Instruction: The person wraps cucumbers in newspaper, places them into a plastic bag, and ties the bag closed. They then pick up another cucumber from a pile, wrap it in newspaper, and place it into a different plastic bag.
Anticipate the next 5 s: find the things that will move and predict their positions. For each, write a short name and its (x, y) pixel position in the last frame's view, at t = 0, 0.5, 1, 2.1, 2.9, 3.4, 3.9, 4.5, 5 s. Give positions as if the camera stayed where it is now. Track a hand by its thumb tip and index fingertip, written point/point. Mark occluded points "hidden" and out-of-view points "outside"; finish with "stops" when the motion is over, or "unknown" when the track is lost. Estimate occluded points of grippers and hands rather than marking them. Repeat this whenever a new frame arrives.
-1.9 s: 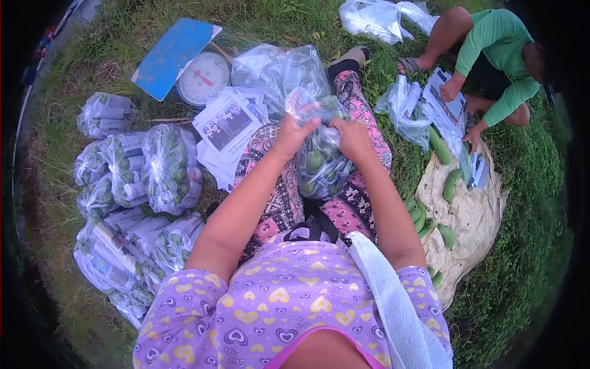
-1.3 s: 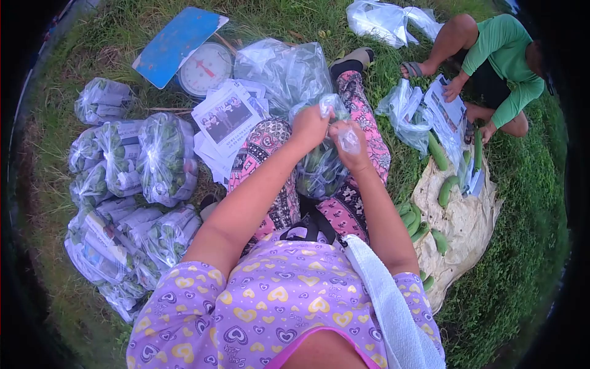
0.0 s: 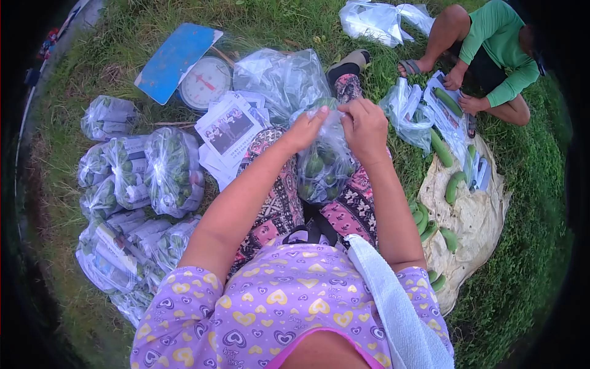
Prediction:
clear plastic bag of wrapped cucumbers: (324, 159) (328, 163) (329, 162) (317, 134) (307, 133) (314, 140) (314, 138) (323, 163) (325, 171)
left hand: (326, 107)/(329, 122) (331, 119)/(332, 128) (328, 128)/(327, 121) (340, 168)/(330, 173) (344, 161)/(339, 163) (334, 182)/(329, 184) (329, 185)/(323, 187) (332, 92)/(330, 97) (336, 121)/(337, 124)
right hand: (343, 114)/(346, 112) (337, 136)/(334, 135) (333, 135)/(329, 138) (325, 109)/(335, 112) (329, 107)/(337, 120) (316, 101)/(319, 112) (318, 97)/(322, 108) (326, 130)/(327, 128) (333, 127)/(331, 130)

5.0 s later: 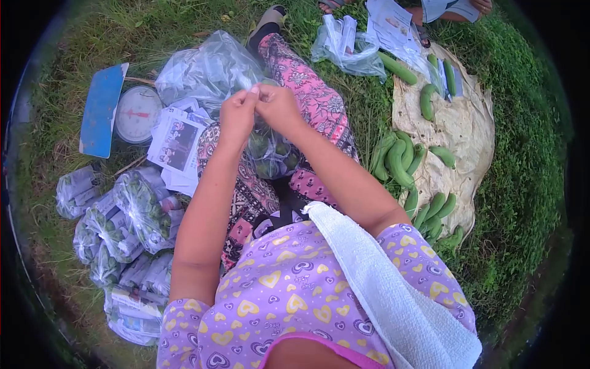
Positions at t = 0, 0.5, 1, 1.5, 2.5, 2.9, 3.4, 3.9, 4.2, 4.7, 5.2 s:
clear plastic bag of wrapped cucumbers: (269, 146) (268, 139) (267, 145) (272, 135) (269, 130) (270, 131) (270, 134) (273, 134) (275, 129) (268, 117) (251, 114)
left hand: (256, 91)/(262, 93) (262, 104)/(259, 97) (262, 105)/(263, 103) (252, 94)/(258, 110) (253, 107)/(253, 107) (253, 113)/(247, 109) (253, 102)/(245, 98) (251, 108)/(248, 104) (248, 115)/(245, 115) (266, 135)/(263, 135) (267, 166)/(256, 160)
right hand: (255, 99)/(256, 101) (280, 70)/(274, 77) (263, 85)/(258, 70) (270, 85)/(273, 83) (257, 109)/(257, 107) (256, 106)/(258, 107) (259, 102)/(260, 101) (259, 103)/(254, 104) (257, 106)/(255, 102) (262, 101)/(257, 97) (261, 105)/(248, 94)

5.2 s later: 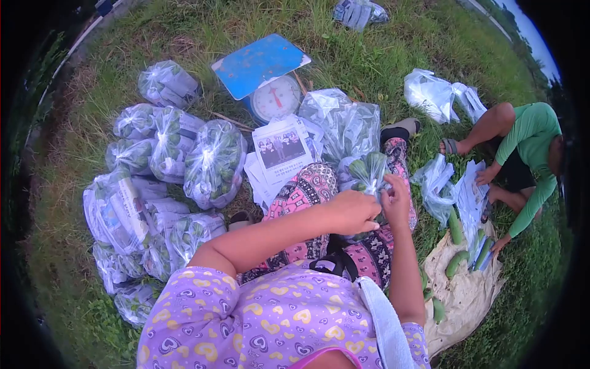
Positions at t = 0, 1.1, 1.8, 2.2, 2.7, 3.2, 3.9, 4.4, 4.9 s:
left hand: (374, 228)/(368, 219) outside outside outside (329, 253)/(330, 248) (331, 246)/(332, 244) (172, 191)/(160, 182) (90, 196)/(86, 198) (93, 198)/(85, 202)
right hand: (387, 189)/(387, 176) (397, 227)/(402, 222) (401, 219)/(414, 210) (396, 197)/(404, 195) (391, 197)/(404, 194) (386, 212)/(400, 205) (380, 214)/(392, 205) (376, 205)/(388, 197) (375, 199)/(385, 191)

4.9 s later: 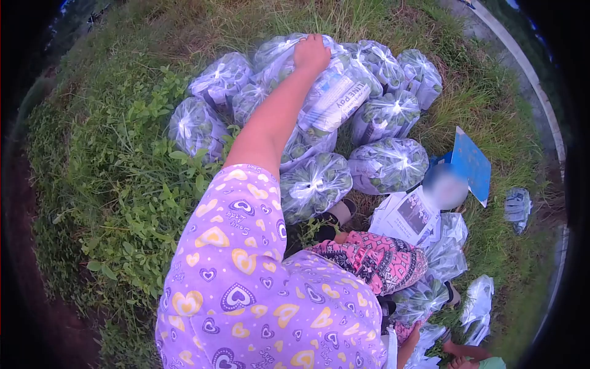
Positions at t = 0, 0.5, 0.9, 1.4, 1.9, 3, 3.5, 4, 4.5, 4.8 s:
bag of cucumbers with LINE Pay newspaper: (324, 89) (324, 90) (324, 92) (317, 91) (314, 95) (316, 89) stops
left hand: (330, 50)/(316, 39) (339, 48)/(337, 39) (338, 50)/(331, 45) (318, 47)/(315, 43) (306, 46)/(298, 49) (316, 32)/(309, 33) (202, 96)/(203, 91) (229, 102)/(226, 96) (274, 145)/(266, 116) (271, 147)/(269, 131)
right hand: (414, 308)/(419, 311) (416, 314)/(419, 317) (417, 321)/(419, 324) (420, 321)/(421, 323) (421, 321)/(423, 322) (420, 320)/(421, 322) (420, 319)/(422, 323) (419, 321)/(419, 324) stops

